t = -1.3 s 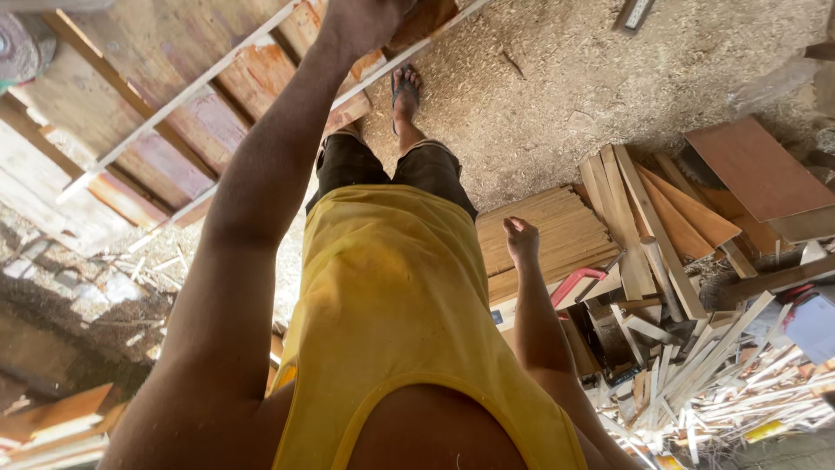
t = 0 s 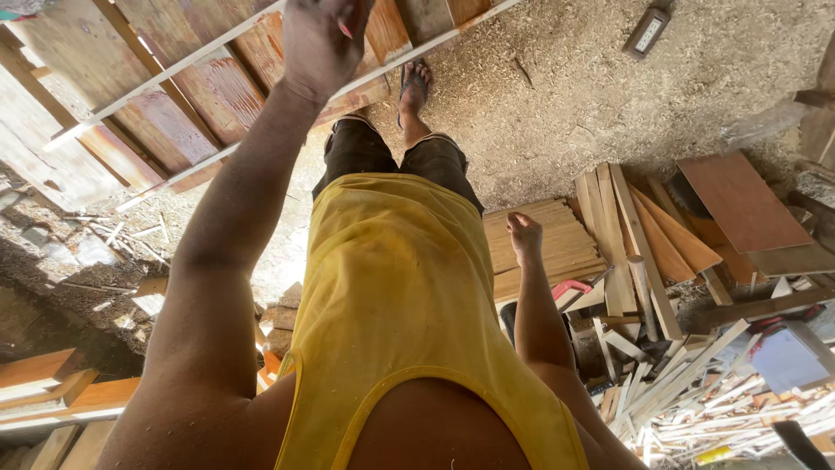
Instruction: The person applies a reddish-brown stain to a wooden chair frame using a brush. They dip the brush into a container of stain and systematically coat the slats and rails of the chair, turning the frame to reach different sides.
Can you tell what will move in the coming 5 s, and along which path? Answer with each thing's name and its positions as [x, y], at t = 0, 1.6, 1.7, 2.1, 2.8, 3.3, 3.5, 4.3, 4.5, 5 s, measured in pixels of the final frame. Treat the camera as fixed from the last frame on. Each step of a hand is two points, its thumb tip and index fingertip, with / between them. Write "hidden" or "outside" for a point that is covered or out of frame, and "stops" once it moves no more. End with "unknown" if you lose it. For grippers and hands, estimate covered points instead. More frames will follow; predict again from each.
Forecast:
paintbrush with red-tipped handle: [350, 20] hidden [369, 53] [274, 62] [290, 62] [255, 73] [172, 113] [191, 121] [196, 121] [209, 141]
right hand: [507, 214]/[508, 213] [507, 218]/[509, 216] [504, 220]/[504, 217] [493, 216]/[496, 211] [477, 214]/[483, 211] [467, 205]/[471, 202] [457, 216]/[462, 213] [435, 220]/[441, 215] [436, 221]/[443, 216] [441, 196]/[449, 191]

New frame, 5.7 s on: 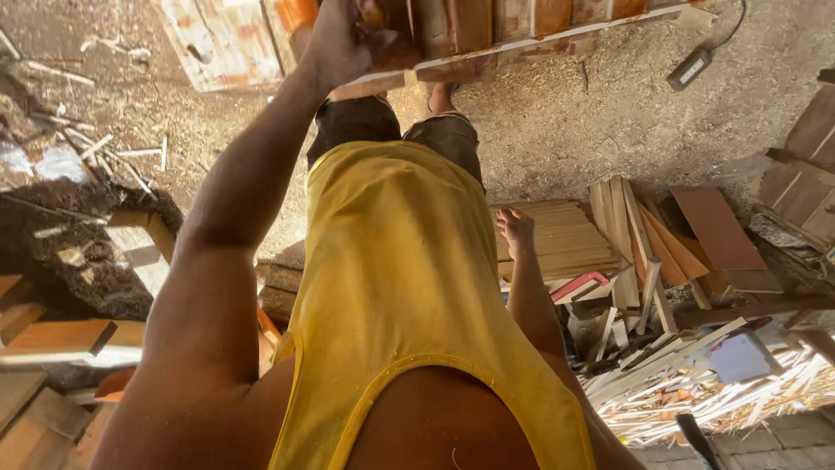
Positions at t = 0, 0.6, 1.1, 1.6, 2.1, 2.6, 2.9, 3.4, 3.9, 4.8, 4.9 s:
paintbrush with red-tipped handle: [378, 20] [394, 23] [409, 22] [401, 23] [307, 2] [292, 34] [236, 30] [246, 130] [346, 142] [391, 137] [434, 111]
slatted wooden chair frame: [463, 23] [463, 23] [463, 23] [463, 23] [463, 23] [463, 23] [463, 23] outside [442, 16] outside outside
left hand: [389, 19]/[385, 7] [403, 50]/[396, 26] [405, 46]/[412, 40] [399, 67]/[397, 46] [311, 41]/[316, 26] [301, 55]/[296, 42] [241, 33]/[235, 25] [242, 125]/[229, 129] [333, 127]/[336, 130] [401, 119]/[401, 128] [443, 113]/[438, 122]
right hand: [500, 204]/[500, 203] [511, 194]/[513, 192] [503, 189]/[505, 186] [502, 195]/[503, 192] [499, 182]/[501, 180] [493, 188]/[494, 185] [516, 132]/[524, 124] outside outside [691, 114]/[696, 104] [698, 100]/[700, 90]

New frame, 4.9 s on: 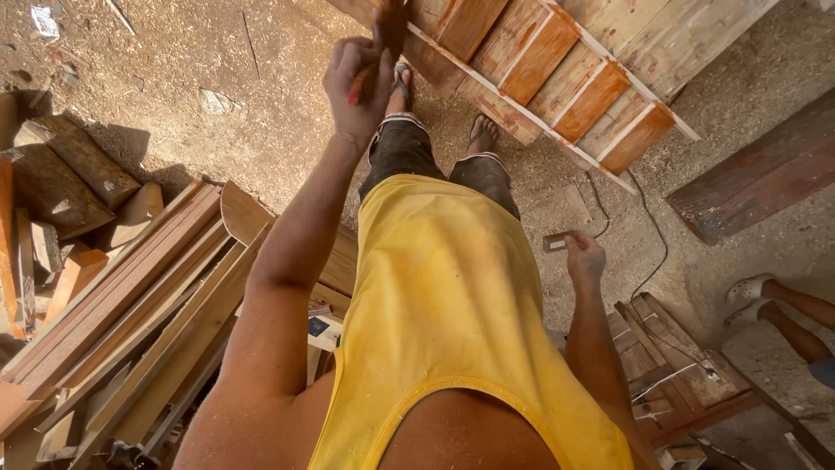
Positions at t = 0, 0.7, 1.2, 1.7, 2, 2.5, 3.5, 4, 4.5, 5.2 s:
paintbrush with red-tipped handle: [378, 46] [458, 98] [525, 124] [581, 185] [527, 141] [607, 198] [619, 194] [545, 131] [587, 124] [655, 113]
left hand: [386, 57]/[376, 61] [483, 112]/[478, 115] [510, 147]/[517, 145] [551, 191]/[558, 189] [532, 161]/[539, 162] [578, 212]/[596, 206] [609, 220]/[625, 212] [544, 145]/[549, 147] [646, 110]/[646, 105] [692, 107]/[676, 111]
right hand: [567, 232]/[571, 228] [595, 265]/[598, 262] [599, 264]/[601, 260] [599, 270]/[599, 266] [599, 272]/[598, 267] [594, 280]/[593, 276] [579, 291]/[577, 287] [582, 287]/[578, 284] [586, 289]/[584, 284] [581, 293]/[578, 289]

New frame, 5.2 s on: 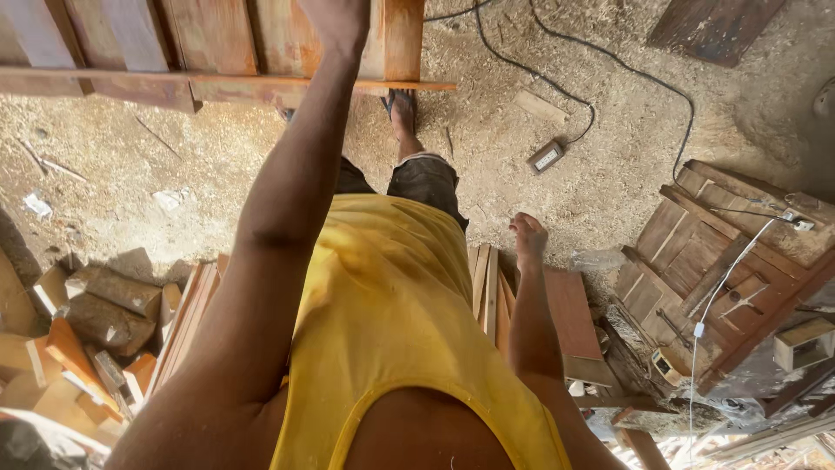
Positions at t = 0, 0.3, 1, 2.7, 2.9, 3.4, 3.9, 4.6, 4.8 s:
paintbrush with red-tipped handle: [278, 30] [292, 3] [264, 50] outside outside outside outside outside outside
slatted wooden chair frame: [222, 37] [222, 37] [222, 37] [222, 37] [222, 37] [222, 37] [226, 24] [182, 27] [158, 51]
left hand: outside outside [302, 42]/[310, 45] outside outside unknown
right hand: [515, 220]/[515, 216] [523, 210]/[522, 207] [519, 202]/[520, 198] [410, 195]/[418, 193] [379, 211]/[388, 207] [355, 190]/[365, 185] [236, 74]/[247, 44] [158, 20]/outside [161, 67]/[153, 33]

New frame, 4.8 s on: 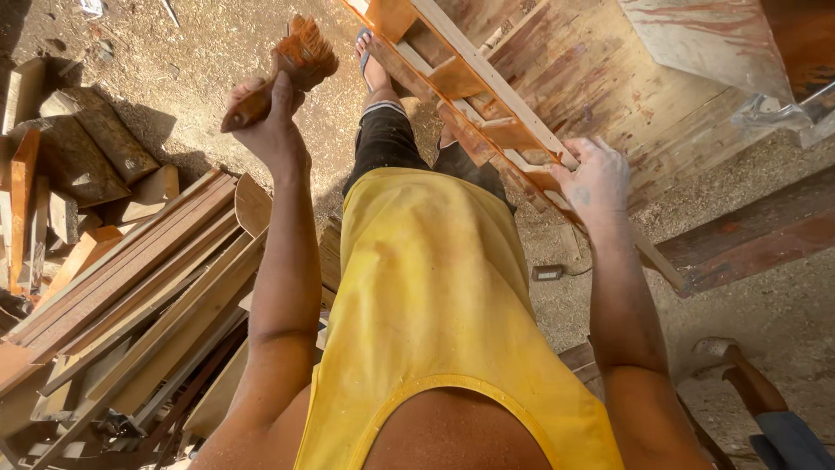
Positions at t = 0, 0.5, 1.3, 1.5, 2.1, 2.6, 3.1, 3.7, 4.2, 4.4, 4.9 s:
paintbrush with red-tipped handle: [280, 73] [315, 15] [249, 50] [269, 68] [396, 103] [379, 98] [400, 90] [459, 139] [448, 139] [462, 122] [452, 134]
slatted wooden chair frame: [457, 65] [439, 66] [436, 69] [448, 74] [456, 77] [448, 94] [464, 82] [471, 93] [473, 101] [499, 99] [510, 124]
left hand: [279, 73]/[262, 77] [327, 10]/[324, 2] [274, 19]/[273, 45] [287, 35]/[291, 66] [396, 107]/[394, 92] [389, 83]/[379, 80] [397, 106]/[398, 90] [461, 166]/[466, 146] [453, 147]/[454, 132] [459, 145]/[462, 134] [455, 136]/[445, 131]
right hand: [552, 166]/[565, 144] [532, 183]/[547, 162] [526, 186]/[541, 163] [526, 185]/[540, 162] [537, 183]/[553, 157] [528, 192]/[543, 170] [539, 189]/[555, 162] [545, 199]/[559, 175] [551, 208]/[569, 186] [568, 210]/[590, 189] [574, 239]/[592, 219]

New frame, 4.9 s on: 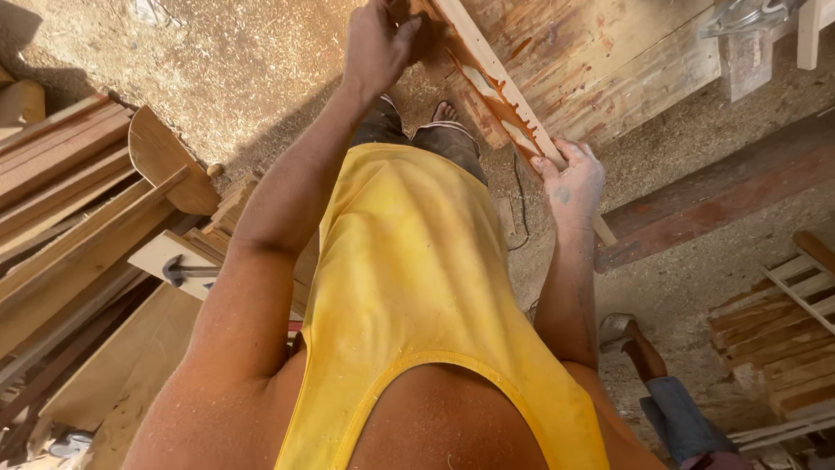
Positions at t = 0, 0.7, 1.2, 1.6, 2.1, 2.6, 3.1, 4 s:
paintbrush with red-tipped handle: [411, 23] [475, 90] [473, 98] [459, 105] [398, 91] [454, 125] [507, 157] [513, 155]
slatted wooden chair frame: [470, 52] [501, 93] [513, 106] [507, 114] [506, 103] [505, 106] [518, 108] [540, 140]
left hand: [414, 25]/[402, 18] [470, 105]/[473, 95] [477, 124]/[486, 111] [473, 106]/[468, 104] [414, 83]/[408, 86] unknown
right hand: [536, 167]/[555, 145] [554, 181]/[571, 159] [558, 186]/[575, 166] [567, 198]/[582, 180] [581, 210]/[597, 195] [585, 206]/[597, 187] [588, 204]/[602, 188] [579, 201]/[591, 185]

